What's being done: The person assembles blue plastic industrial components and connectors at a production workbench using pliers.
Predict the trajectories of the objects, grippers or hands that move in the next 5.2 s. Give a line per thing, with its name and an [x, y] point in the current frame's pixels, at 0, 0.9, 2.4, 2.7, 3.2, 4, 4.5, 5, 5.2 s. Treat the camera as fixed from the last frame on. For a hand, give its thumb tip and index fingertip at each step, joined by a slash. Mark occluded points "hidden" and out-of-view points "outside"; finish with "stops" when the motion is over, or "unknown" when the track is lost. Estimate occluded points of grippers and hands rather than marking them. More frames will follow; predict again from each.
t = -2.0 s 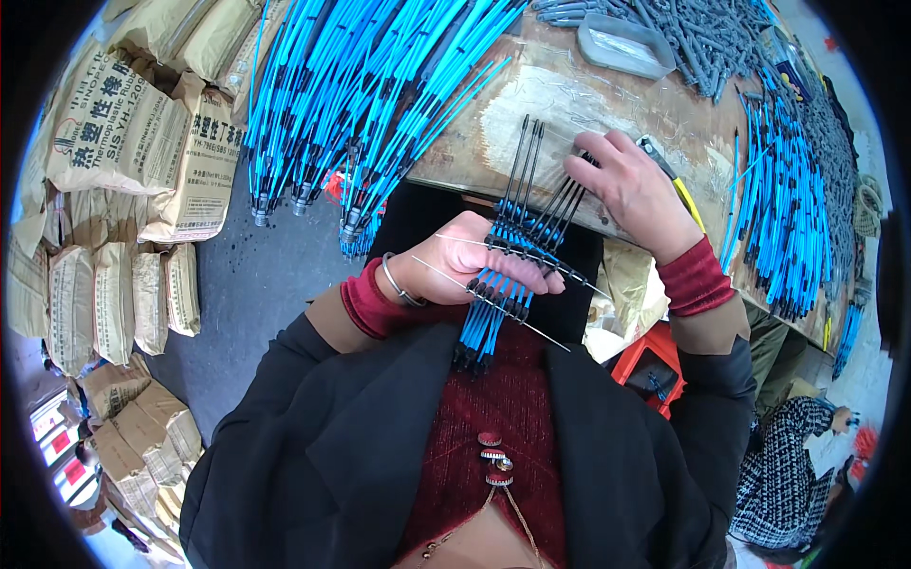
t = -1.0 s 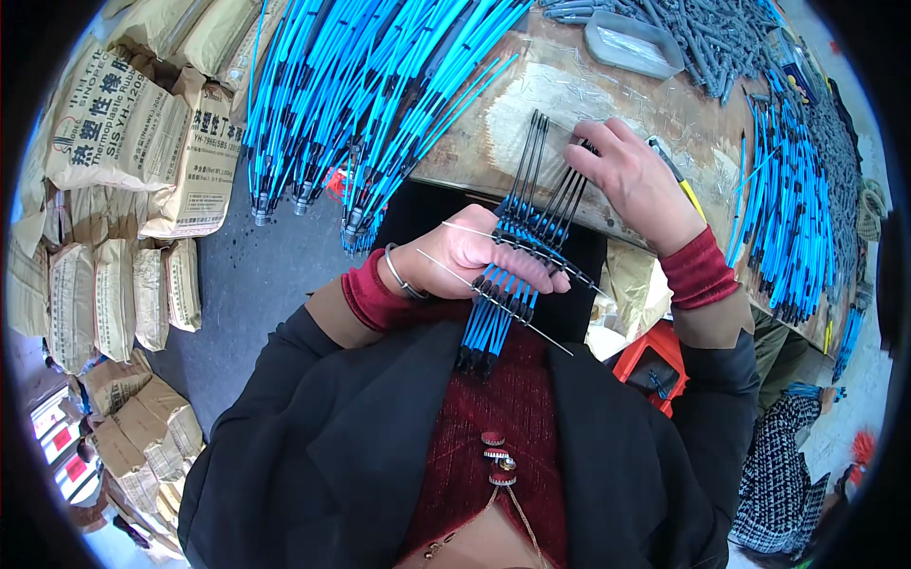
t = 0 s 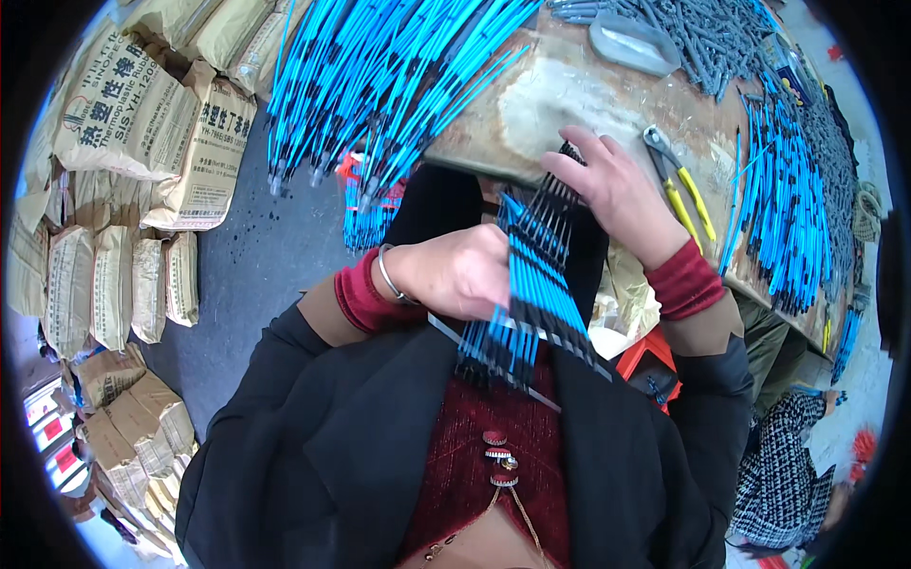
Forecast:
bundle of blue and black ribs threaded with wire: [530, 277] [525, 241] [506, 243] [512, 246] [536, 226] [540, 229] [535, 234] [528, 237] [521, 245]
left hand: [519, 315]/[543, 312] [538, 261]/[553, 254] [485, 206]/[489, 190] [477, 292]/[502, 269] [743, 520]/[772, 542] outside outside outside outside
right hand: [588, 179]/[554, 157] [528, 281]/[523, 235] [499, 227]/[506, 213] [503, 231]/[517, 218] [514, 228]/[527, 216] [519, 230]/[535, 208] [512, 235]/[529, 210] [509, 237]/[525, 212] [501, 244]/[517, 221]

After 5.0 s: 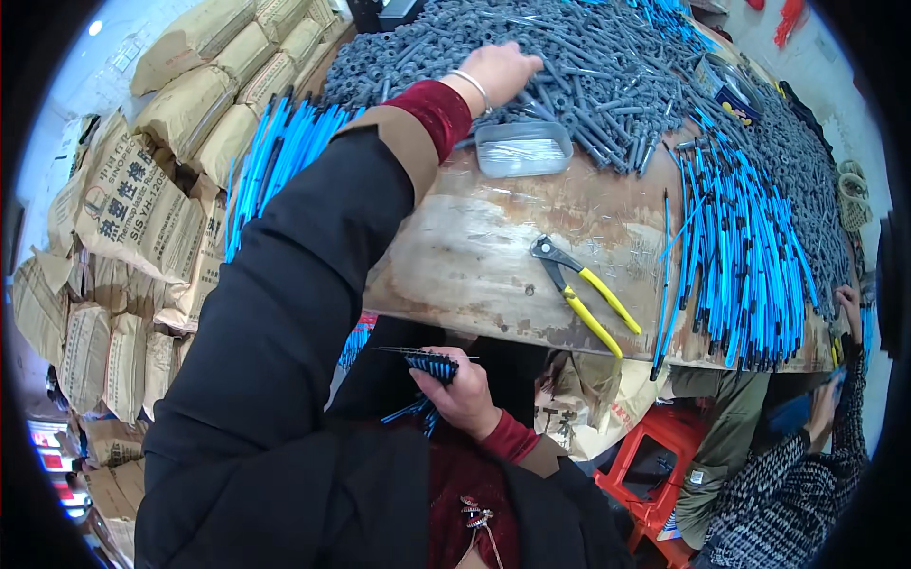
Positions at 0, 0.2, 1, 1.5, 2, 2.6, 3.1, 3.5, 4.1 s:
bundle of blue and black ribs threaded with wire: [431, 373] [426, 380] [417, 377] [416, 375] [416, 374] [418, 370] [411, 373] [397, 374] [388, 381]
gray notched plastic hub: hidden hidden [361, 334] [366, 326] [370, 331] [376, 322] [372, 332] [368, 333] [356, 344]
left hand: [516, 76]/[533, 68] [451, 30]/[466, 6] [344, 331]/[365, 299] [348, 325]/[369, 292] [355, 329]/[373, 302] [385, 355]/[373, 303] [378, 353]/[363, 312] [372, 358]/[361, 324] [360, 369]/[355, 330]

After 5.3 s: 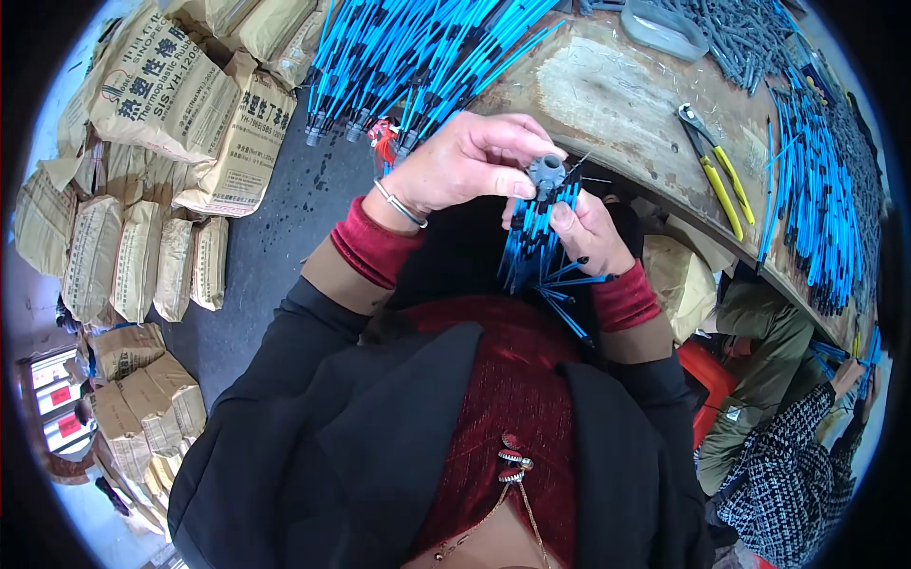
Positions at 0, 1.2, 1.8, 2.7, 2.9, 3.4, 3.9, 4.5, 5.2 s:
bundle of blue and black ribs threaded with wire: [537, 235] [516, 217] [509, 217] [506, 218] [506, 213] [505, 219] [512, 233] [497, 236] [502, 250]
gray notched plastic hub: [547, 174] [510, 142] [499, 138] [495, 148] [499, 137] [498, 140] [506, 164] [480, 156] [488, 172]
left hand: [532, 197]/[558, 162] [510, 164]/[507, 127] [504, 160]/[495, 122] [497, 170]/[493, 129] [507, 164]/[500, 130] [511, 164]/[502, 139] [513, 188]/[520, 149] [517, 184]/[510, 146] [527, 189]/[521, 166]
right hand: [554, 206]/[517, 204] [515, 196]/[534, 191] [512, 194]/[530, 185] [511, 196]/[531, 200] [511, 184]/[529, 189] [509, 196]/[534, 199] [519, 210]/[527, 208] [513, 206]/[518, 196] [512, 213]/[513, 207]

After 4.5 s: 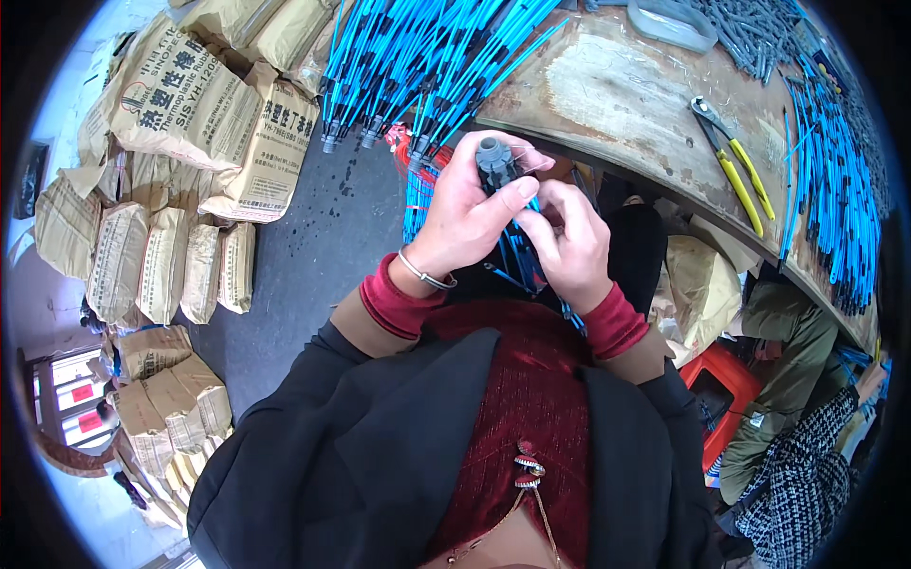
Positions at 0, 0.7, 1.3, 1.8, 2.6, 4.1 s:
bundle of blue and black ribs threaded with wire: [512, 235] [517, 250] [524, 245] [516, 245] [541, 258] [530, 271]
gray notched plastic hub: [492, 155] [501, 171] [492, 175] [490, 168] [557, 188] [579, 209]
yellow-handled pliers: [730, 161] [730, 161] [730, 161] [730, 161] [765, 210] [657, 263]
left hand: [531, 183]/[522, 144] [541, 187]/[534, 164] [533, 179]/[523, 175] [529, 177]/[515, 172] [598, 246]/[598, 189] [606, 276]/[607, 216]
right hand: [529, 205]/[533, 195] [529, 212]/[530, 206] [547, 212]/[551, 202] [537, 218]/[539, 204] [774, 195]/[764, 139] [694, 290]/[665, 234]

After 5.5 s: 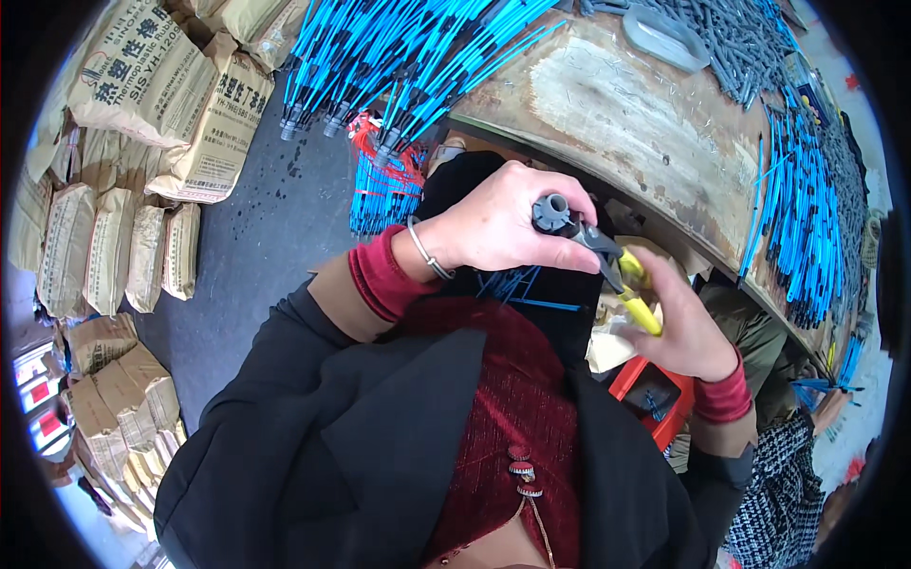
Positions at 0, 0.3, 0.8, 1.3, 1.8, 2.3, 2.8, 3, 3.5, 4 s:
bundle of blue and black ribs threaded with wire: [512, 273] [516, 283] [515, 286] [515, 276] [505, 274] [509, 273] [514, 285] [506, 290] [512, 294] [519, 291]
gray notched plastic hub: [551, 213] [566, 225] [561, 227] [550, 203] [535, 199] [550, 206] [552, 222] [551, 240] [563, 243] [565, 227]
yellow-handled pliers: [618, 276] [629, 277] [638, 293] [679, 268] [635, 252] [612, 261] [601, 296] [615, 308] [626, 316] [614, 296]
left hand: [577, 277]/[587, 232] [589, 279]/[594, 242] [590, 276]/[588, 245] [582, 258]/[601, 199] [556, 262]/[572, 216] [574, 262]/[579, 216] [560, 301]/[582, 249] [556, 306]/[579, 257] [567, 304]/[589, 256] [574, 291]/[584, 252]
right hand: [631, 339]/[624, 258] [647, 316]/[641, 260] [643, 325]/[635, 303] [626, 308]/[628, 261] [651, 264]/[651, 233] [623, 289]/[622, 250] [604, 349]/[605, 278] [620, 347]/[627, 278] [617, 384]/[610, 312] [612, 355]/[623, 269]

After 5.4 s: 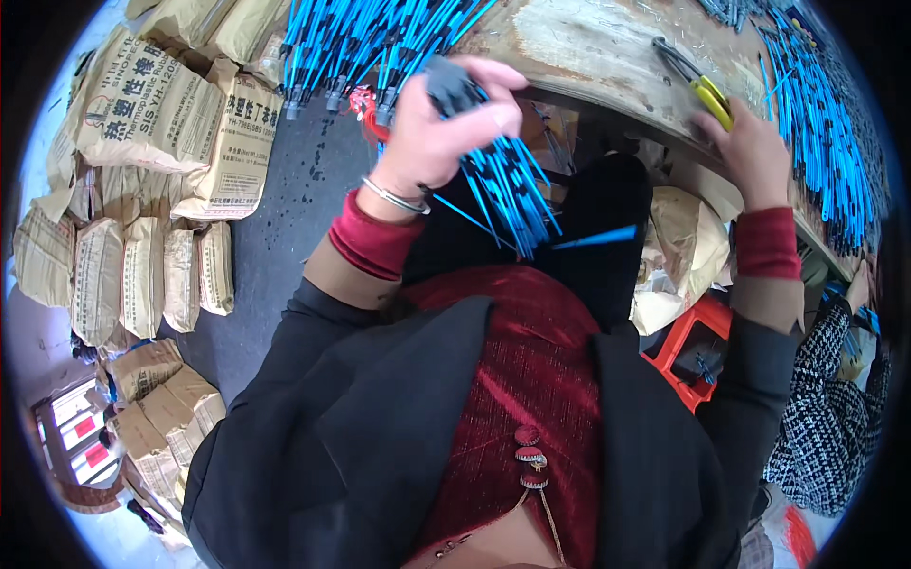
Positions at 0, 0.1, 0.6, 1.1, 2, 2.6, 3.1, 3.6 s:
bundle of blue and black ribs threaded with wire: [498, 174] [471, 157] [651, 237] [562, 218] [567, 205] [569, 206] [589, 204] [592, 186]
gray notched plastic hub: [446, 80] [342, 56] hidden hidden hidden hidden hidden hidden
left hand: [505, 117]/[515, 85] [414, 76]/[439, 51] [455, 100]/[506, 94] [536, 231]/[542, 179] [556, 211]/[554, 200] [560, 203]/[556, 194] [553, 60]/[562, 26] outside
right hand: [709, 119]/[730, 107] [711, 120]/[729, 101] [699, 290]/[729, 193] [557, 238]/[575, 196] [546, 241]/[536, 184] [539, 232]/[550, 219] [570, 223]/[578, 197] [575, 205]/[581, 178]

